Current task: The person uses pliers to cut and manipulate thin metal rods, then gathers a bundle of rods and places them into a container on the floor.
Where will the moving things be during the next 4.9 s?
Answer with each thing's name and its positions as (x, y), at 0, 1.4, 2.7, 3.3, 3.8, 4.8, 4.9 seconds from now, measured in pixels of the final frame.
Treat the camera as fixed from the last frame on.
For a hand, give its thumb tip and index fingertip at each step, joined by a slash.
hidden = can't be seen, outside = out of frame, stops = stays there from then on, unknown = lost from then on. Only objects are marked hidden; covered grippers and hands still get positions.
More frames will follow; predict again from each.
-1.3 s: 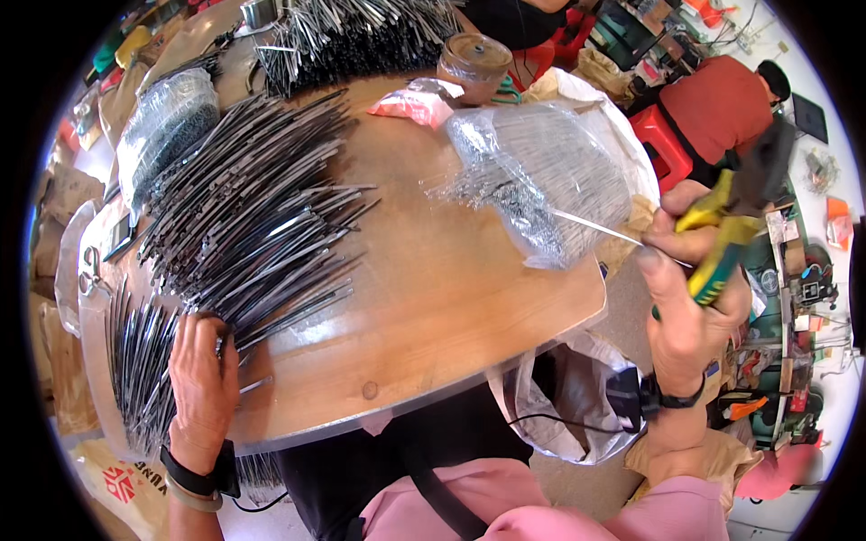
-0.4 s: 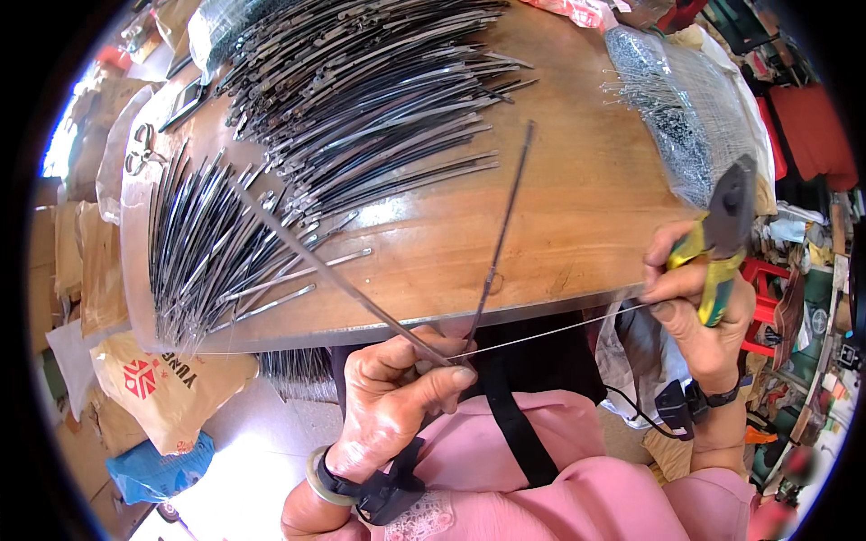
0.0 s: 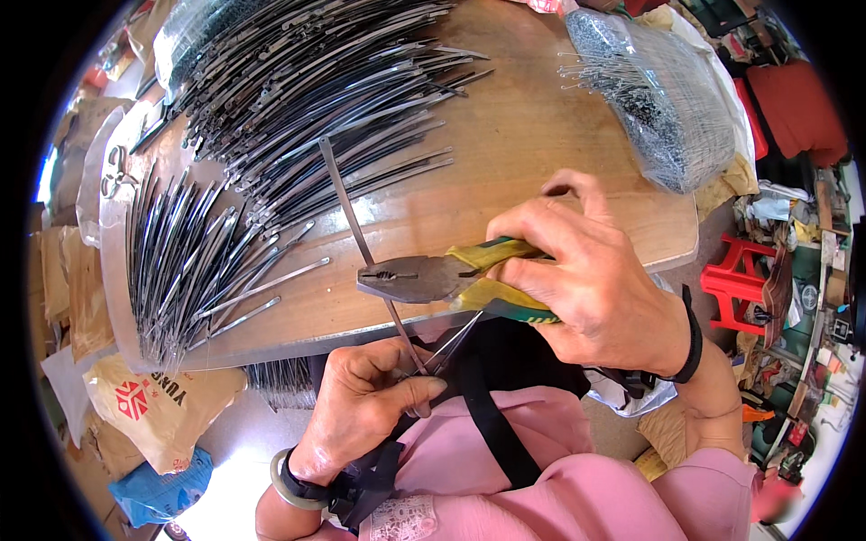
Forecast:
yellow-green handled pliers: (460, 279) (444, 351) (694, 200) (647, 210) (662, 210) (453, 311) (442, 337)
hinged dark metal rib: (410, 345) (381, 320) hidden hidden hidden hidden hidden
thin silver wire: hidden hidden (554, 225) (513, 357) (518, 336) (421, 382) hidden
hinged dark metal rib: hidden hidden hidden (302, 259) (393, 337) (404, 348) (414, 310)
left hand: (439, 387)/(438, 375) (378, 349)/(379, 357) (270, 207)/(265, 195) (355, 360)/(349, 281) (434, 381)/(429, 361) (405, 369)/(425, 334) (441, 355)/(448, 346)
right hand: (535, 306)/(516, 277) (501, 385)/(500, 353) (653, 237)/(650, 230) (638, 291)/(630, 287) (629, 298)/(623, 274) (529, 334)/(503, 307) (521, 345)/(495, 324)

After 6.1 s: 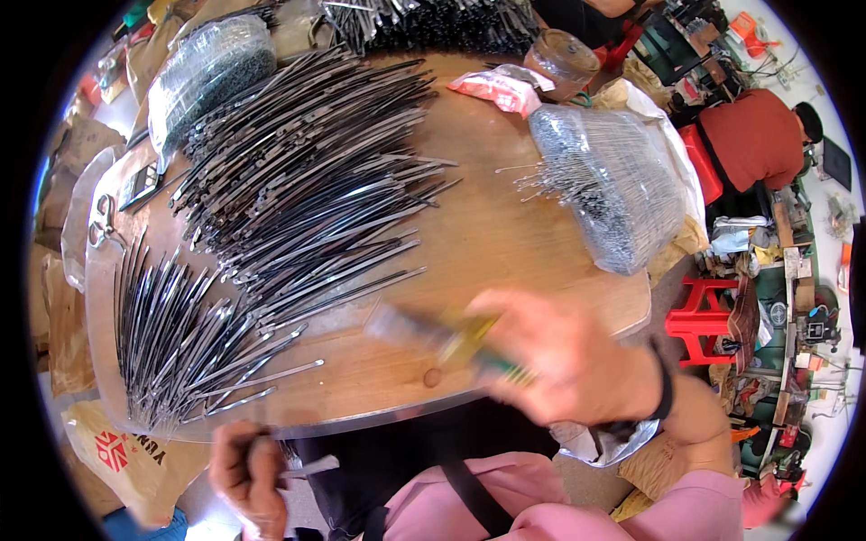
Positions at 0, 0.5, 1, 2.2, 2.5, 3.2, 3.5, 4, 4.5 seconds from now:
yellow-green handled pliers: (453, 341) (529, 198) (655, 250) (608, 290) (600, 308) (572, 313) (440, 389) (409, 392) (461, 399)
thin silver wire: hidden hidden (532, 304) (482, 408) (465, 397) (465, 401) (422, 429) (409, 439) hidden
hinged dark metal rib: hidden hidden hidden (358, 412) (361, 409) (360, 416) (383, 418) (360, 427) (380, 407)
left hand: (257, 435)/(261, 433) (243, 345)/(241, 325) (252, 307)/(249, 300) (409, 449)/(404, 437) (402, 444)/(398, 435) (397, 447)/(391, 446) (415, 455)/(410, 456) (384, 476)/(392, 433) (402, 427)/(417, 436)
right hand: (490, 377)/(490, 341) (557, 224)/(558, 212) (601, 305)/(605, 288) (560, 369)/(559, 348) (543, 367)/(552, 351) (524, 380)/(534, 361) (489, 404)/(478, 382) (470, 405)/(451, 386) (497, 404)/(490, 388)

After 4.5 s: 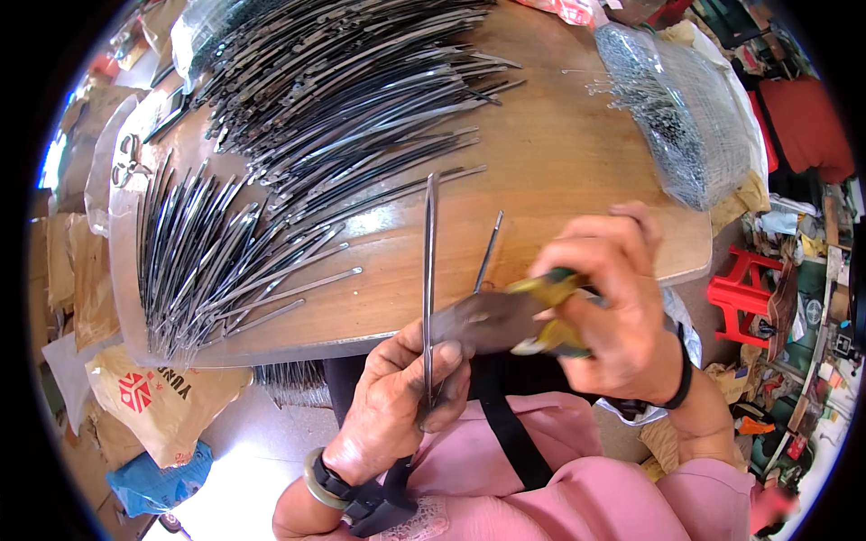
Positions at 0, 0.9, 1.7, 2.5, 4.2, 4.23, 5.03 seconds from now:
yellow-green handled pliers: (525, 316) (430, 347) (643, 133) (771, 282) (496, 286) (496, 289) (570, 330)
hinged dark metal rib: (429, 318) (367, 307) hidden hidden hidden hidden hidden
thin silver wire: hidden hidden hidden (699, 237) (488, 348) (484, 351) hidden
hinged dark metal rib: hidden hidden hidden hidden (433, 331) (432, 330) (445, 352)
left hand: (452, 343)/(467, 357) (363, 349)/(366, 349) (290, 223)/(295, 202) (291, 186)/(290, 167) (456, 388)/(466, 347) (452, 392)/(464, 347) (475, 355)/(481, 353)
right hand: (563, 328)/(561, 306) (486, 384)/(484, 347) (671, 158)/(680, 140) (728, 273)/(741, 266) (567, 318)/(546, 290) (567, 321)/(546, 292) (580, 369)/(583, 333)

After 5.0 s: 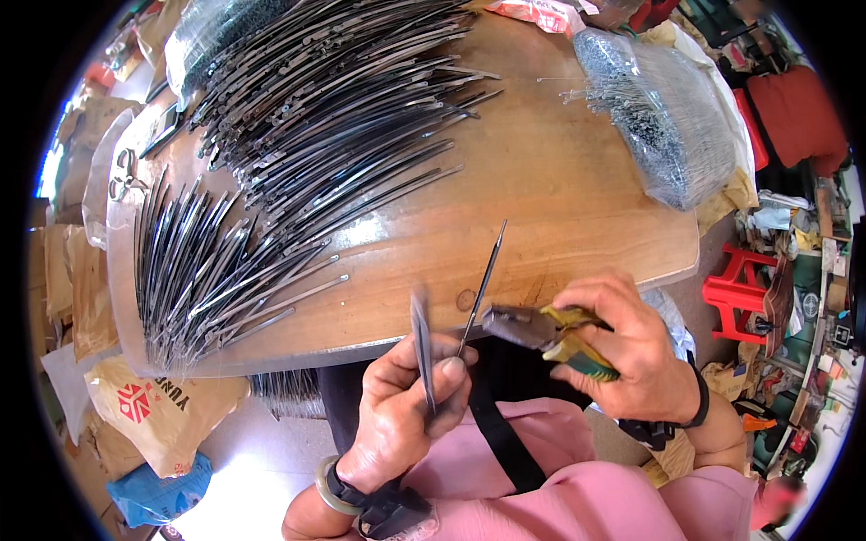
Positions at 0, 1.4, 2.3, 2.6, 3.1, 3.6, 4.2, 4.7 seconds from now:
yellow-green handled pliers: (552, 334) (525, 66) (699, 203) (704, 205) (650, 241) (721, 219) (463, 301) (465, 367)
thin silver wire: hidden hidden (573, 218) (556, 259) (522, 331) (550, 338) (471, 353) hidden
hinged dark metal rib: hidden hidden hidden hidden (418, 275) (394, 350) (429, 339) (452, 337)
left hand: (457, 361)/(464, 359) (214, 323)/(197, 297) (280, 164)/(280, 136) (284, 138)/(284, 127) (313, 358)/(315, 347) (444, 390)/(445, 346) (455, 398)/(456, 387) (471, 377)/(480, 363)
right hand: (564, 373)/(565, 337) (582, 84)/(574, 73) (657, 246)/(659, 239) (680, 258)/(671, 247) (642, 314)/(630, 304) (660, 302)/(659, 280) (543, 320)/(528, 296) (545, 370)/(527, 347)

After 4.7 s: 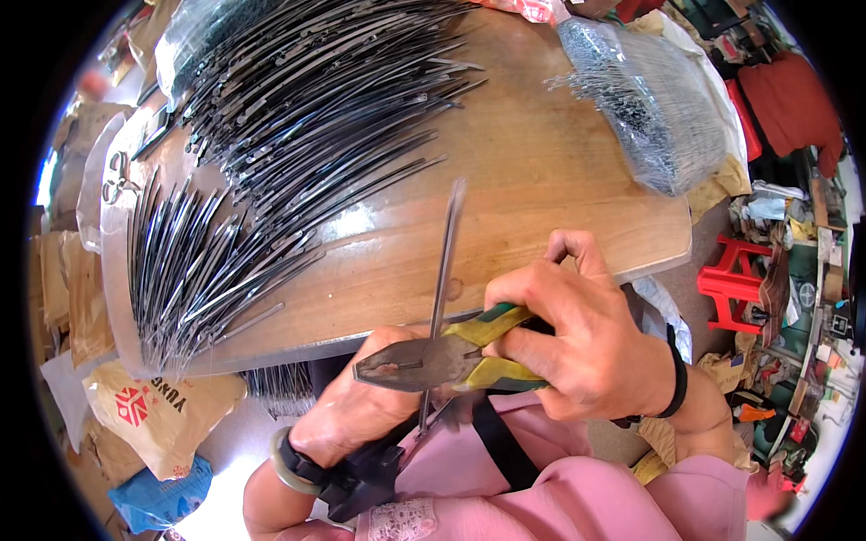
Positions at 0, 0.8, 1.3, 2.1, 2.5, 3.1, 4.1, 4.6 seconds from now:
yellow-green handled pliers: (453, 357) (494, 354) (401, 65) (466, 452) (496, 459) (568, 73) (706, 213) (645, 207)
hinged dark metal rib: (436, 325) (446, 326) (197, 312) (260, 275) stops
hinged dark metal rib: hidden hidden hidden (479, 187) (488, 280) (366, 242) (416, 320) (407, 321)
thin silver wire: hidden hidden hidden hidden hidden hidden (540, 321) (507, 316)
left hand: (460, 367)/(469, 354) (428, 358)/(428, 360) (205, 347)/(200, 337) (391, 280)/(392, 245) (434, 206)/(452, 179) (268, 308)/(273, 284) (447, 365)/(441, 349) (432, 363)/(425, 354)
right hand: (535, 359)/(515, 335) (532, 391)/(528, 355) (447, 123)/(427, 87) (511, 387)/(503, 370) (542, 405)/(536, 383) (611, 108)/(616, 88) (651, 299)/(643, 272) (590, 291)/(593, 270)

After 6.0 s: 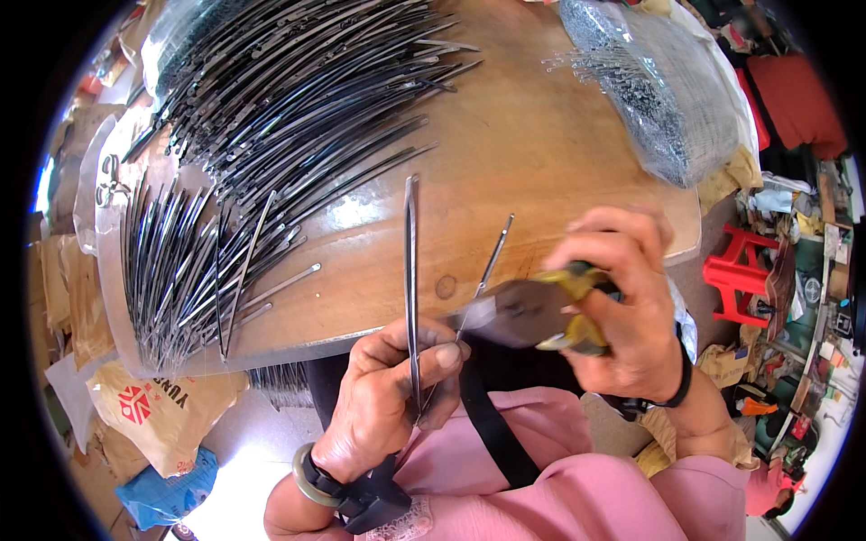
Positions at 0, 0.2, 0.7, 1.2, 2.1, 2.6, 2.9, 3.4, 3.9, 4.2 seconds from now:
yellow-green handled pliers: (552, 308) (551, 334) (514, 351) (454, 323) (460, 352) (523, 24) (576, 23) hidden (782, 204) (659, 243)
hinged dark metal rib: (413, 318) (461, 326) (459, 344) (356, 310) (278, 312) hidden hidden hidden hidden hidden
thin silver wire: hidden hidden hidden hidden hidden hidden hidden (771, 196) (584, 312) (529, 324)
left hand: (450, 347)/(459, 348) (446, 356)/(448, 350) (441, 356)/(438, 352) (365, 280)/(381, 276) (337, 281)/(339, 280) (235, 338)/(211, 302) (232, 211)/(233, 183) (277, 88)/(269, 92) (460, 370)/(455, 350) (455, 378)/(449, 362)
right hand: (552, 327)/(562, 303) (552, 385)/(559, 340) (540, 391)/(538, 353) (459, 382)/(465, 334) (484, 399)/(484, 349) (579, 65)/(577, 42) (621, 70)/(634, 44) (789, 233)/(795, 220) (725, 278)/(715, 253) (600, 302)/(621, 271)

